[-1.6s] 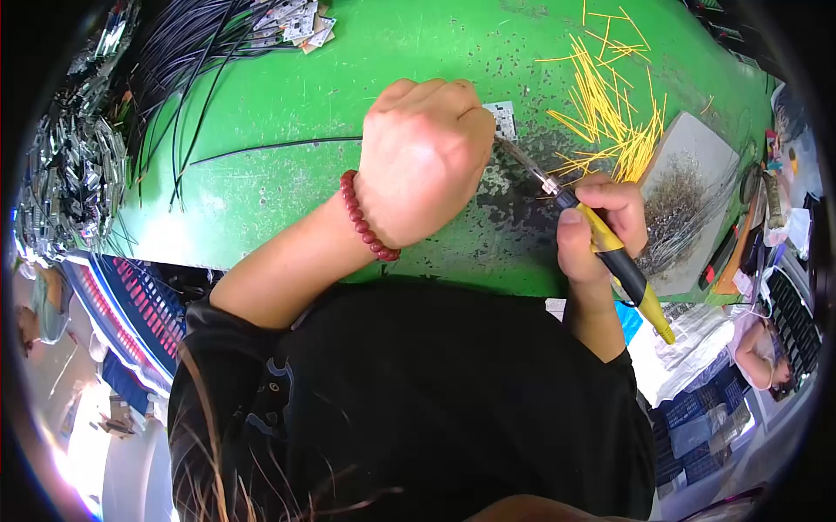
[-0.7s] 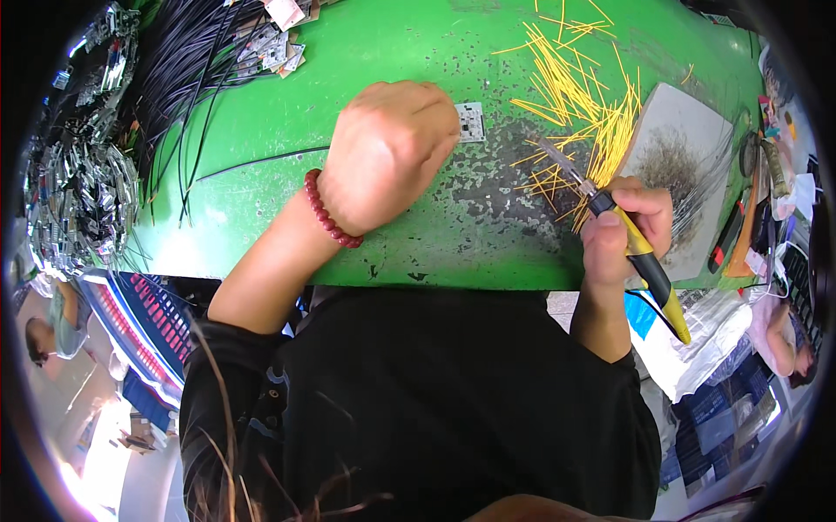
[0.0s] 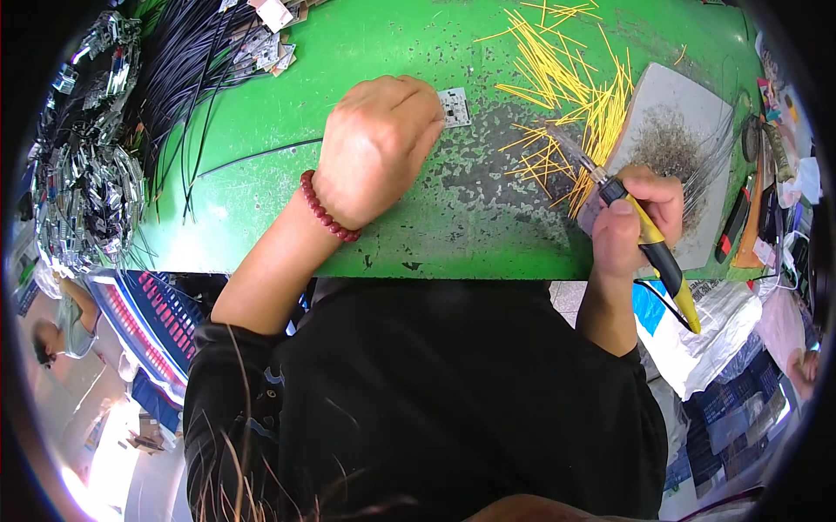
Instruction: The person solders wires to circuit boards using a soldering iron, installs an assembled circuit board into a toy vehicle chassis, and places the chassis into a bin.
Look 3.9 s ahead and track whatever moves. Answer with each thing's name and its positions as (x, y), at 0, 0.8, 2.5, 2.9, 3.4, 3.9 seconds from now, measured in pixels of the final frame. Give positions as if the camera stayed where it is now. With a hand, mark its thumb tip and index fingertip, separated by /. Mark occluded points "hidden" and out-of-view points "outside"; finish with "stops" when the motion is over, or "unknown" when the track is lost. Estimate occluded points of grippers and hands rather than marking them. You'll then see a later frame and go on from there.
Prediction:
yellow and black soldering iron: (634, 217) (664, 230) (575, 167) (489, 171) (536, 157) (537, 165)
small white circuit board with wires: (452, 107) (449, 102) (455, 106) (447, 116) (436, 130) (436, 130)
left hand: (432, 123)/(431, 119) (533, 181)/(537, 177) (430, 131)/(435, 127) (416, 145)/(414, 137) (129, 76)/(124, 72) unknown
right hand: (616, 202)/(632, 185) (654, 210)/(667, 199) (528, 154)/(545, 113) (458, 149)/(454, 116) (496, 142)/(501, 94) (498, 151)/(501, 107)

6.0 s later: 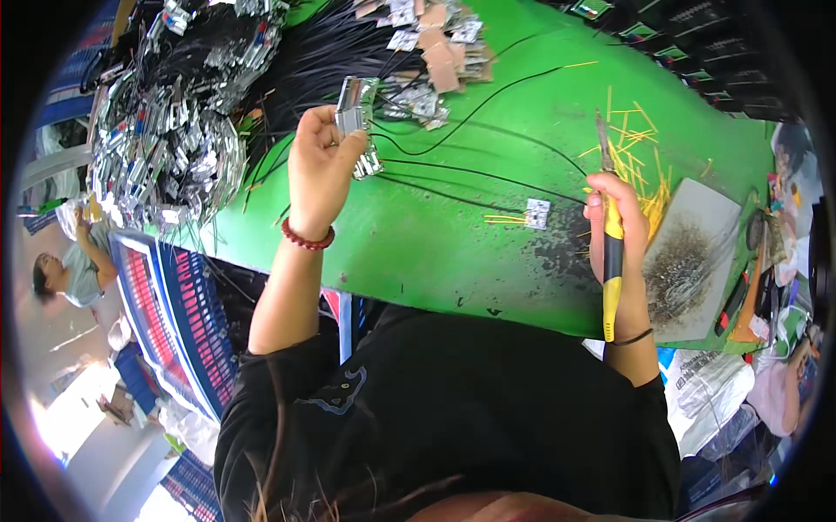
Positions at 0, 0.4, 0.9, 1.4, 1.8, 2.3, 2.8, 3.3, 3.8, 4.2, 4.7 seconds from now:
yellow and black soldering iron: (613, 215) (597, 224) (611, 229) (611, 242) (616, 244) (604, 245) (647, 277) (710, 344) (703, 334) (706, 332) (628, 288)
chrome light bar with black wires: (357, 124) (345, 141) (340, 147) stops
left hand: (359, 127)/(346, 110) (335, 149)/(327, 111) (536, 209)/(540, 203) (526, 211)/(524, 209) (539, 219)/(535, 217) (535, 226)/(533, 222) (526, 212)/(530, 207) (519, 208)/(525, 205) (517, 205)/(522, 204) (522, 209)/(526, 205) (531, 209)/(534, 204)
right hand: (595, 193)/(593, 177) (573, 200)/(571, 185) (574, 206)/(591, 182) (568, 224)/(597, 197) (576, 224)/(600, 198) (563, 228)/(589, 198) (648, 279)/(644, 229) (710, 318)/(713, 321) (701, 310)/(705, 313) (706, 314)/(709, 316) (610, 272)/(624, 262)

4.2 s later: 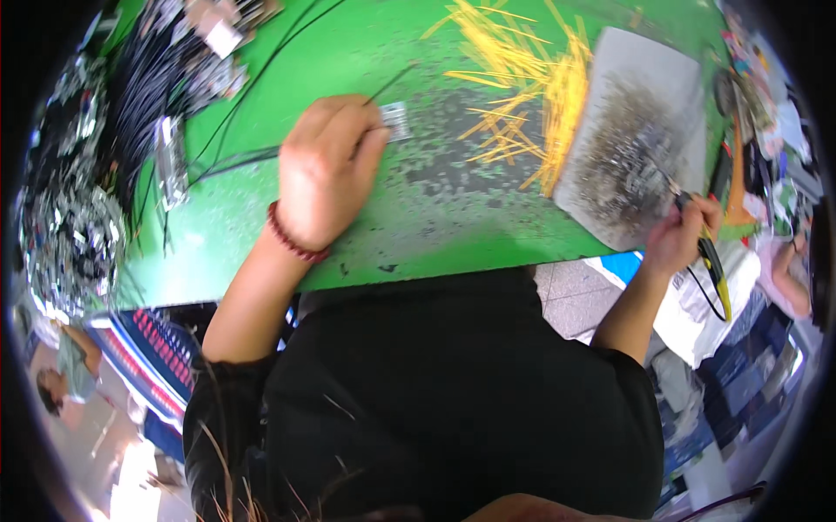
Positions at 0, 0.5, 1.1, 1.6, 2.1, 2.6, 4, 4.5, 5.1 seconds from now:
yellow and black soldering iron: (696, 224) (559, 189) (542, 176) (542, 177) (539, 176) (570, 148) (514, 159) (511, 152) (488, 157)
left hand: (376, 132)/(374, 125) (388, 127)/(384, 120) (390, 131)/(383, 123) (390, 130)/(385, 122) (390, 129)/(387, 121) (391, 126)/(385, 120) (381, 141)/(382, 141) (389, 157)/(383, 156) (386, 145)/(382, 142)
right hand: (690, 200)/(695, 202) (521, 173)/(544, 154) (498, 164)/(522, 144) (502, 169)/(530, 147) (495, 167)/(522, 145) (534, 135)/(548, 88) (437, 141)/(450, 88) (442, 135)/(452, 84) (430, 150)/(434, 100)

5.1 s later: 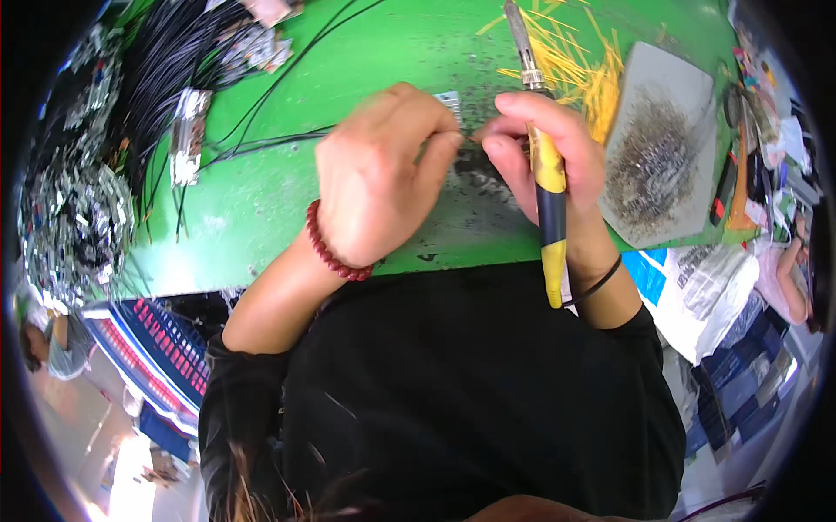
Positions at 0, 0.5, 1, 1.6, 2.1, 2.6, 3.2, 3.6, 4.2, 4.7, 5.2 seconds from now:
yellow and black soldering iron: (546, 154) (692, 291) (674, 293) (669, 278) (598, 174) (587, 166) (587, 169) (596, 169) (587, 165) (602, 168) (594, 151)
left hand: (440, 134)/(439, 130) (430, 110)/(431, 108) (425, 103)/(422, 101) (433, 110)/(431, 105) (436, 111)/(435, 107) (435, 111)/(435, 106) (435, 110)/(437, 105) (436, 108)/(438, 103) (434, 107)/(433, 102) (434, 107)/(433, 102) (390, 16)/outside
right hand: (489, 142)/(501, 95) (694, 270)/(697, 264) (673, 270)/(678, 271) (660, 262)/(669, 253) (564, 161)/(571, 139) (551, 157)/(566, 136) (550, 158)/(564, 136) (562, 159)/(576, 135) (550, 154)/(562, 133) (574, 155)/(589, 130) (576, 148)/(579, 105)

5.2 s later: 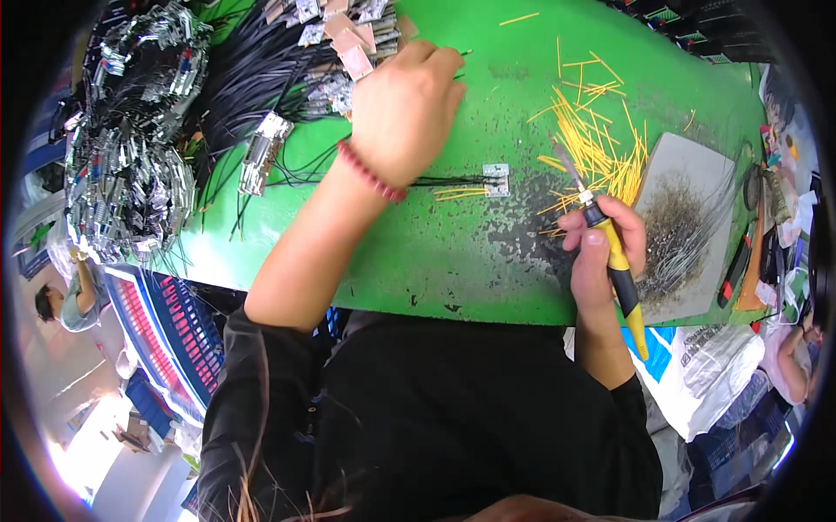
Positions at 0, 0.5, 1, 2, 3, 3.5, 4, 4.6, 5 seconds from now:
yellow and black soldering iron: (606, 238) (616, 242) (587, 214) (562, 215) (515, 208) (671, 318) (687, 362) stops
left hand: (457, 92)/(452, 74) (445, 87)/(429, 71) (450, 178)/(449, 175) (466, 206)/(459, 208) (481, 212)/(479, 211) (474, 201)/(475, 201) stops
right hand: (591, 234)/(600, 195) (597, 231)/(601, 192) (530, 199)/(549, 162) (498, 205)/(523, 159) (503, 205)/(483, 174) (678, 322)/(673, 262) (688, 343)/(692, 338) stops

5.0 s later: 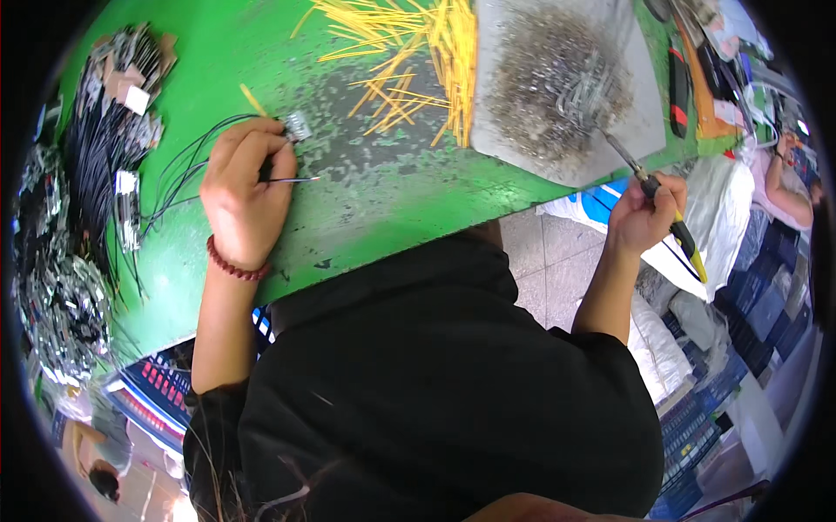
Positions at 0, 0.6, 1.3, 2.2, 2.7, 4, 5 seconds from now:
yellow and black soldering iron: (665, 206) (456, 155) (455, 146) (448, 146) (443, 143) (378, 96) (430, 107)
left hand: (282, 144)/(280, 144) (295, 143)/(289, 140) (300, 149)/(292, 141) (291, 140)/(286, 142) stops
right hand: (658, 185)/(656, 182) (410, 153)/(430, 124) (414, 149)/(432, 117) (408, 145)/(425, 117) (400, 141)/(416, 117) (336, 110)/(302, 70) (407, 101)/(390, 52)

